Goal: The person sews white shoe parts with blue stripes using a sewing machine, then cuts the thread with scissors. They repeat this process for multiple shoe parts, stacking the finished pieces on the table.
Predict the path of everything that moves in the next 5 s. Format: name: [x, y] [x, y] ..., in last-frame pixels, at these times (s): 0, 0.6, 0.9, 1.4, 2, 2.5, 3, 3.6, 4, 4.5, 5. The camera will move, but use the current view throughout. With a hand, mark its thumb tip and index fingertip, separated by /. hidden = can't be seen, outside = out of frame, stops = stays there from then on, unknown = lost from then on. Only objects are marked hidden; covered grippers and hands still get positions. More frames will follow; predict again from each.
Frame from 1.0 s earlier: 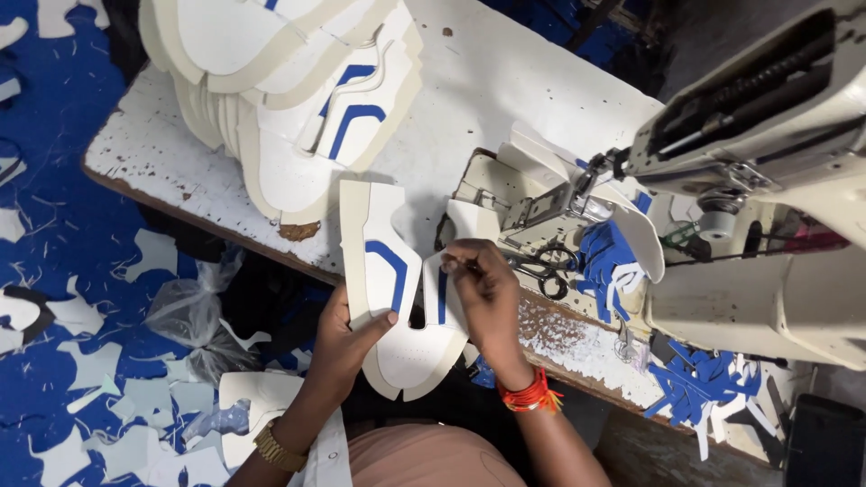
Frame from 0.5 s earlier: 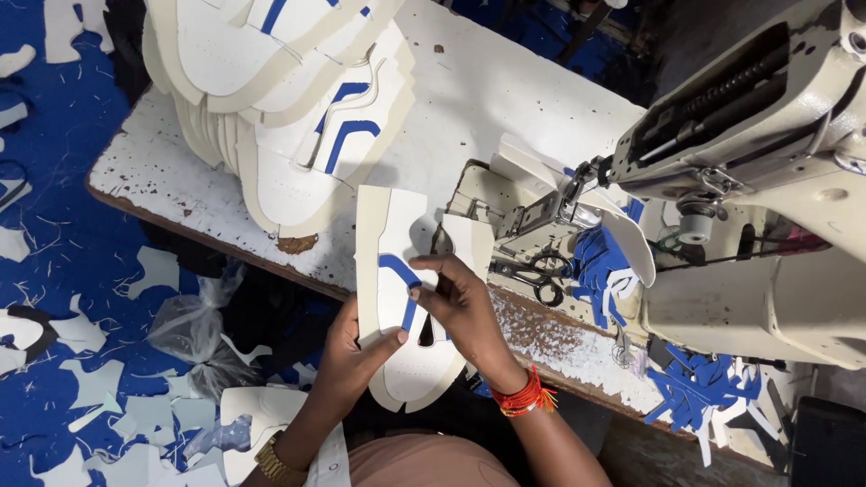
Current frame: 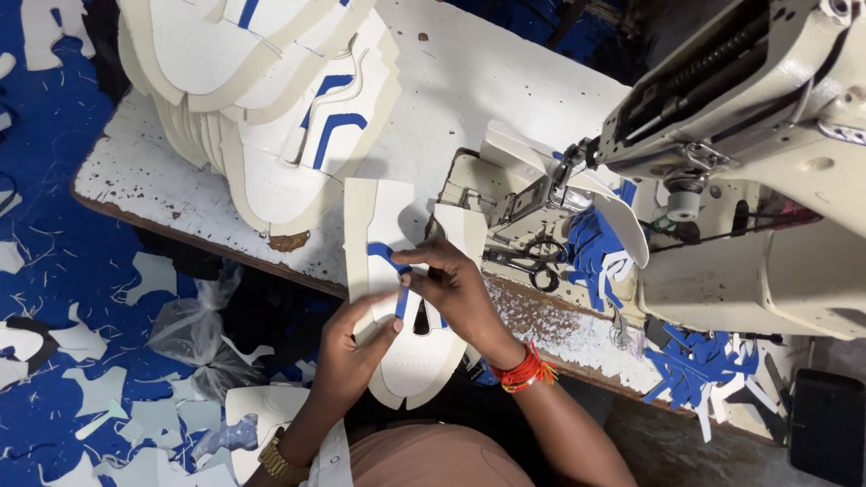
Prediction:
white shoe upper with blue stripes: [411, 298] [413, 292] [415, 289] [416, 292] [424, 291] [432, 289] [445, 291] [465, 308] [482, 306] [475, 235] [470, 207]
left hand: [399, 323]/[377, 279] [402, 313]/[405, 299] [403, 314]/[405, 297] [407, 314]/[410, 297] [415, 314]/[418, 297] [422, 314]/[426, 297] [434, 324]/[443, 301] [450, 339]/[471, 318] [471, 305]/[497, 297] [471, 221]/[495, 225] [467, 187]/[489, 198]
right hand: [402, 282]/[392, 259] [404, 269]/[391, 249] [405, 268]/[391, 245] [409, 268]/[396, 245] [417, 267]/[405, 246] [429, 267]/[419, 244] [444, 263]/[440, 234] [488, 292]/[482, 265] [530, 295]/[537, 268] [530, 234]/[541, 210] [523, 232]/[531, 198]

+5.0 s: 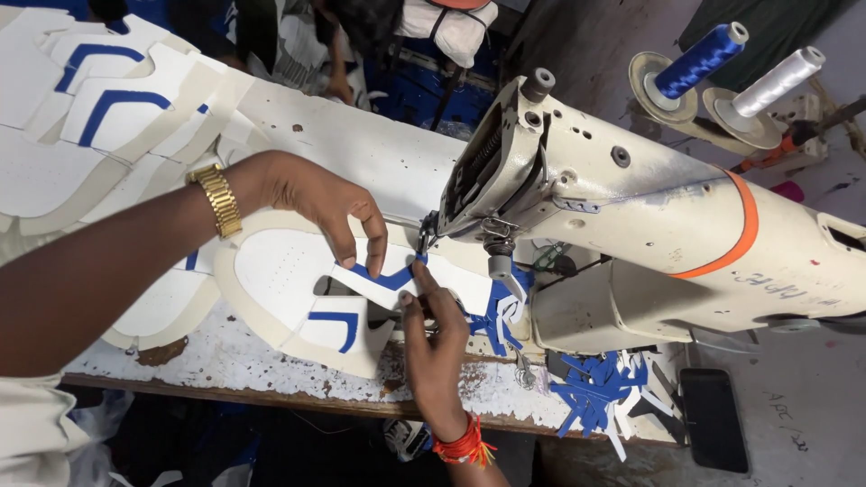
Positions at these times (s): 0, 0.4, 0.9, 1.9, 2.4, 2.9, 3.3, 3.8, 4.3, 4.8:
white shoe upper with blue stripes: [355, 287] [360, 286] [378, 298] [416, 306] [420, 307] [420, 305] [421, 299] [430, 286] [432, 286] [432, 277]
left hand: [345, 270]/[373, 274] [347, 275]/[374, 277] [370, 290]/[392, 276] [408, 310]/[415, 283] [411, 310]/[416, 288] [413, 311]/[414, 291] [416, 298]/[415, 279] [416, 283]/[409, 273] [418, 286]/[419, 251] [419, 274]/[417, 236]
right hand: [411, 301]/[415, 267] [410, 294]/[421, 255] [417, 294]/[419, 257] [467, 308]/[418, 264] [465, 320]/[418, 281] [461, 319]/[419, 280] [459, 310]/[422, 271] [510, 303]/[514, 283] [484, 316]/[492, 289] [470, 313]/[479, 282]

